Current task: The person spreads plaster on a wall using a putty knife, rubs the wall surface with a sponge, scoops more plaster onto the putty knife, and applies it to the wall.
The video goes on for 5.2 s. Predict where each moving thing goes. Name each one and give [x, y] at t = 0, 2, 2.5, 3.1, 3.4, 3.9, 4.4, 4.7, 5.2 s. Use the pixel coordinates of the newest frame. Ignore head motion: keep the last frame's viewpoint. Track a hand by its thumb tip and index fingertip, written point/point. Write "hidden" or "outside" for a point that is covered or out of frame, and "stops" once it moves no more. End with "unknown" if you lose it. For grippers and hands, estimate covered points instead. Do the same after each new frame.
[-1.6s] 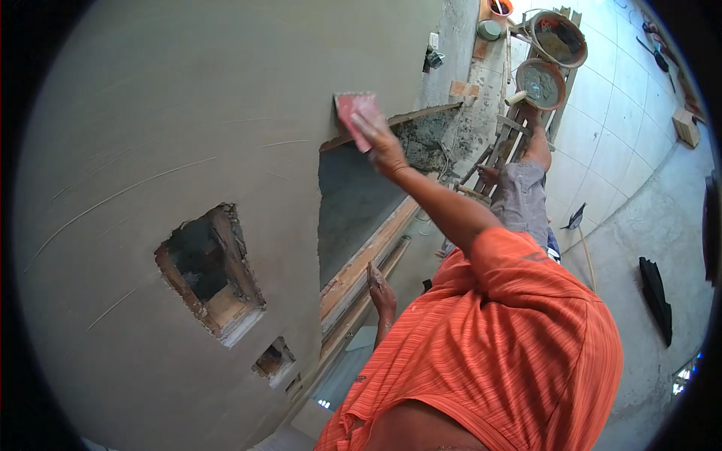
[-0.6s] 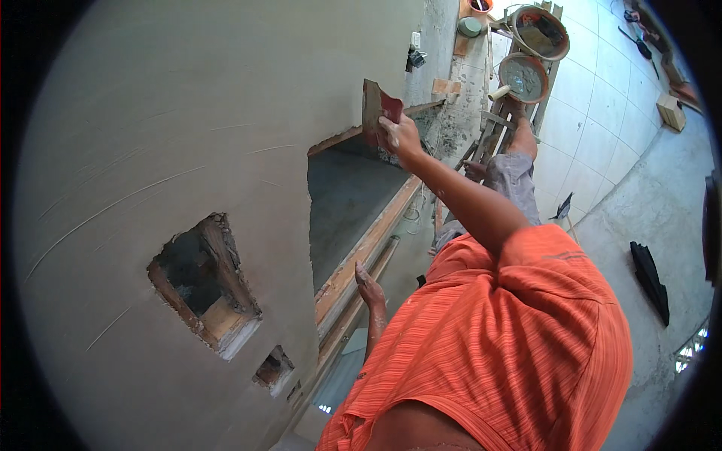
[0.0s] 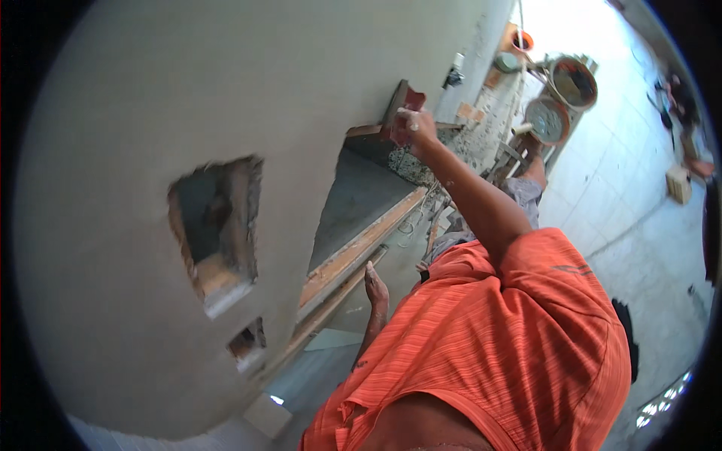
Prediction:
red plastic putty knife: [404, 109] [239, 247] [294, 259] [280, 308] [258, 270] [296, 261] [269, 346] [262, 284] [227, 378]
left hand: [368, 266]/[367, 260] [303, 279]/[267, 296] [315, 309]/[304, 296] [299, 320]/[286, 326] [272, 264]/[254, 293] [281, 306]/[279, 288] [261, 374]/[260, 359] [251, 321]/[249, 314] [223, 389]/[216, 395]
right hand: [395, 111]/[396, 115] [247, 285]/[249, 285] [319, 260]/[316, 257] [434, 136]/[434, 133] [459, 122]/[456, 120] [439, 130]/[438, 129] [443, 127]/[442, 129] [443, 121]/[440, 124] [452, 126]/[448, 127]

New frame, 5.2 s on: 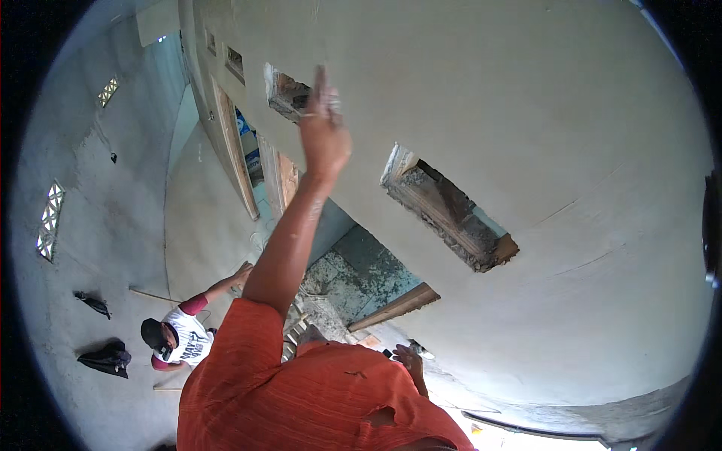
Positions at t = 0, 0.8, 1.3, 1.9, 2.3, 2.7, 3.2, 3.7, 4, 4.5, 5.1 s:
red plastic putty knife: [323, 85] [363, 57] [492, 367] [399, 390] [350, 417] [351, 406] [361, 409] stops
left hand: [333, 86]/[325, 64] [382, 60]/[380, 50] [476, 371]/[485, 360] [381, 372]/[378, 366] [306, 339]/[305, 333] [285, 353]/[296, 347] [287, 361]/[297, 355] [290, 361]/[298, 353] [307, 346]/[311, 342] [357, 273]/[355, 271] [358, 304]/[359, 303]
right hand: [401, 347]/[397, 342] [402, 344]/[400, 339] [402, 365]/[400, 354] [378, 390]/[374, 384] [338, 409]/[332, 409] [338, 407]/[335, 410] [348, 416]/[345, 421] [344, 411]/[342, 421] [344, 410]/[344, 413] [265, 386]/[259, 385] [228, 362]/[220, 360]

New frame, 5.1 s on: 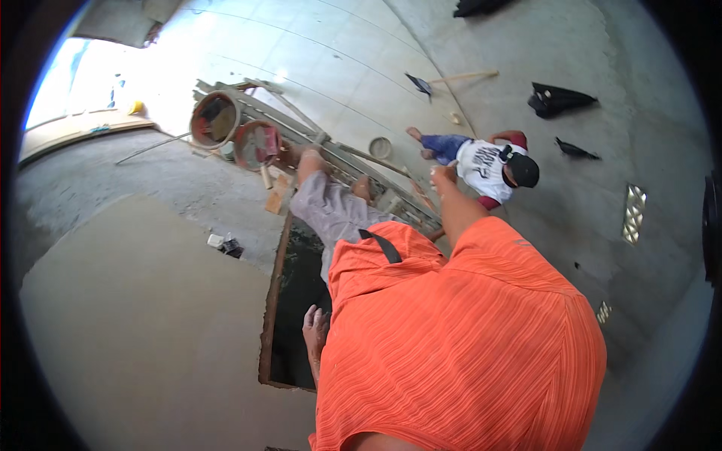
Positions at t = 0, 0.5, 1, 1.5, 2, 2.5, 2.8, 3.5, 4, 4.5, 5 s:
left hand: [318, 307]/[315, 300] [352, 293]/[347, 287] [308, 308]/[302, 305] [294, 444]/outside outside [268, 385]/[255, 394] [317, 315]/[305, 311] [324, 319]/[316, 313] [324, 318]/[317, 312] [307, 298]/[298, 292] [291, 295]/[283, 289]
right hand: [435, 162]/[443, 159] [392, 122]/[397, 124] [365, 106]/[367, 108] [349, 121]/[350, 121] [337, 120]/[338, 120] [354, 138]/[362, 141] [388, 147]/[390, 150] [435, 190]/[458, 185] [414, 172]/[427, 169] [404, 146]/[408, 141] [382, 140]/[388, 135]

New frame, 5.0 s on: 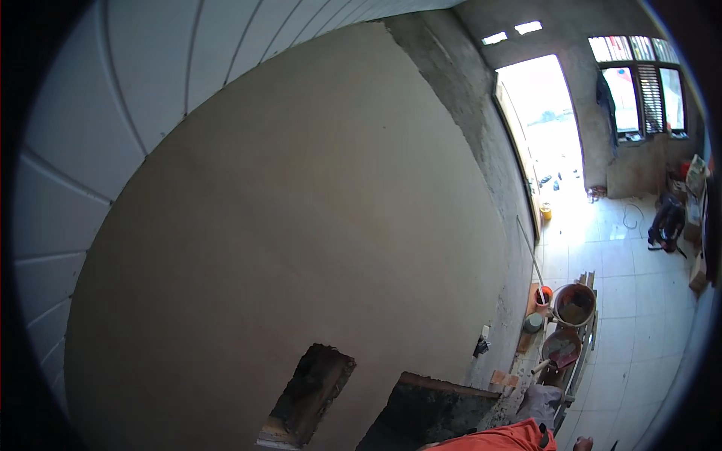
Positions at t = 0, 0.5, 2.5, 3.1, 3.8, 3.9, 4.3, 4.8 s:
yellow sponge: hidden hidden hidden [465, 186] [186, 182] [265, 114] [147, 221] [216, 152]
left hand: [462, 404]/[464, 396] [458, 405]/[459, 398] [434, 440]/[434, 438] [433, 404]/[429, 394] outside outside outside outside
right hand: [577, 442]/[580, 445] [576, 432]/[582, 434] [583, 435]/[586, 435] [464, 221]/[460, 205] [198, 182]/[198, 155] [270, 117]/[273, 106] [159, 214]/[160, 183] [239, 164]/[235, 158]

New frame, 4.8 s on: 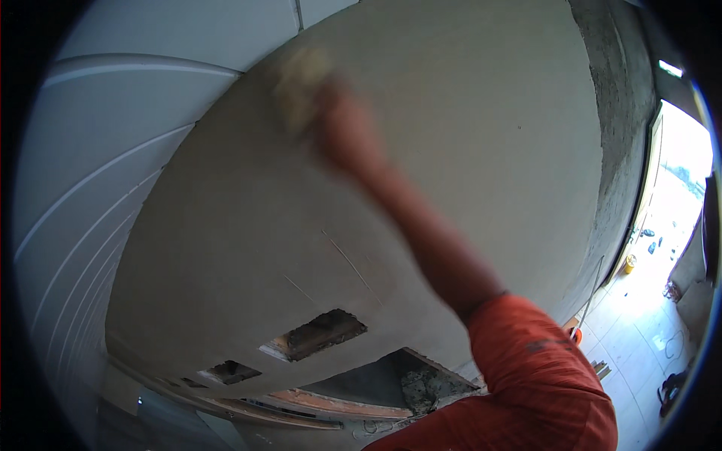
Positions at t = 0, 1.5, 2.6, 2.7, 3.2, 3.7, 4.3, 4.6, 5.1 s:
yellow sponge: [300, 88] [278, 60] [195, 147] [149, 198] [226, 360] [175, 355] [172, 179] [153, 269] [103, 324]
left hand: [353, 426]/[354, 425] [316, 422]/[313, 417] [284, 419]/[278, 411] [268, 416]/[265, 406] [266, 377]/[245, 360] [185, 357]/[176, 357] [186, 198]/[168, 188] [149, 283]/[156, 272] [97, 333]/[98, 327]
right hand: [321, 114]/[320, 102] [259, 109]/[262, 71] [186, 196]/[196, 160] [149, 227]/[153, 208] [224, 371]/[225, 346] [238, 377]/[223, 354] [402, 344]/[393, 336] [394, 366]/[391, 357] [433, 356]/[434, 350]

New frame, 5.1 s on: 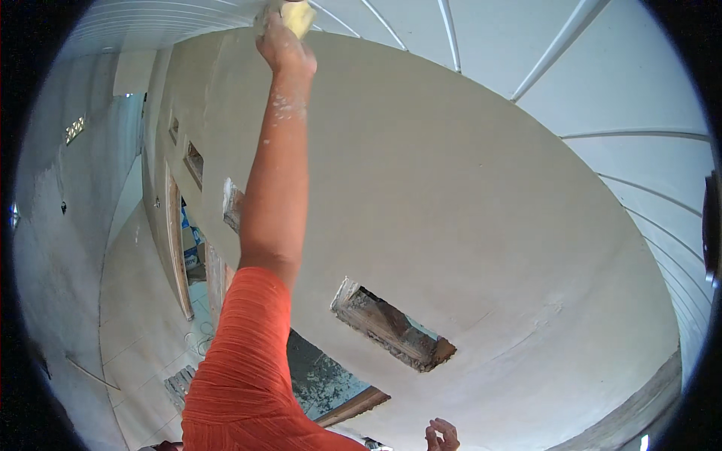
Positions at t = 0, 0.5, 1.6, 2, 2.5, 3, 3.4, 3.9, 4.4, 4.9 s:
yellow sponge: [289, 18] [300, 7] [457, 72] [582, 160] [439, 91] [495, 393] [480, 367] [547, 366] [659, 361] [642, 300]
left hand: [276, 7]/[275, 9] outside [472, 75]/[423, 55] [578, 173]/[558, 139] [458, 109]/[422, 71] [487, 392]/[494, 366] [466, 376]/[467, 347] [517, 363]/[534, 334] [530, 294]/[578, 250] [538, 298]/[579, 252]
right hand: [431, 427]/[434, 424] [417, 416]/[417, 412] [408, 433]/[405, 431] [419, 444]/[417, 441] [405, 448]/[406, 444] [467, 416]/[476, 397] [470, 388]/[491, 370] [530, 386]/[549, 370] [662, 362]/[664, 362] [633, 306]/[647, 309]

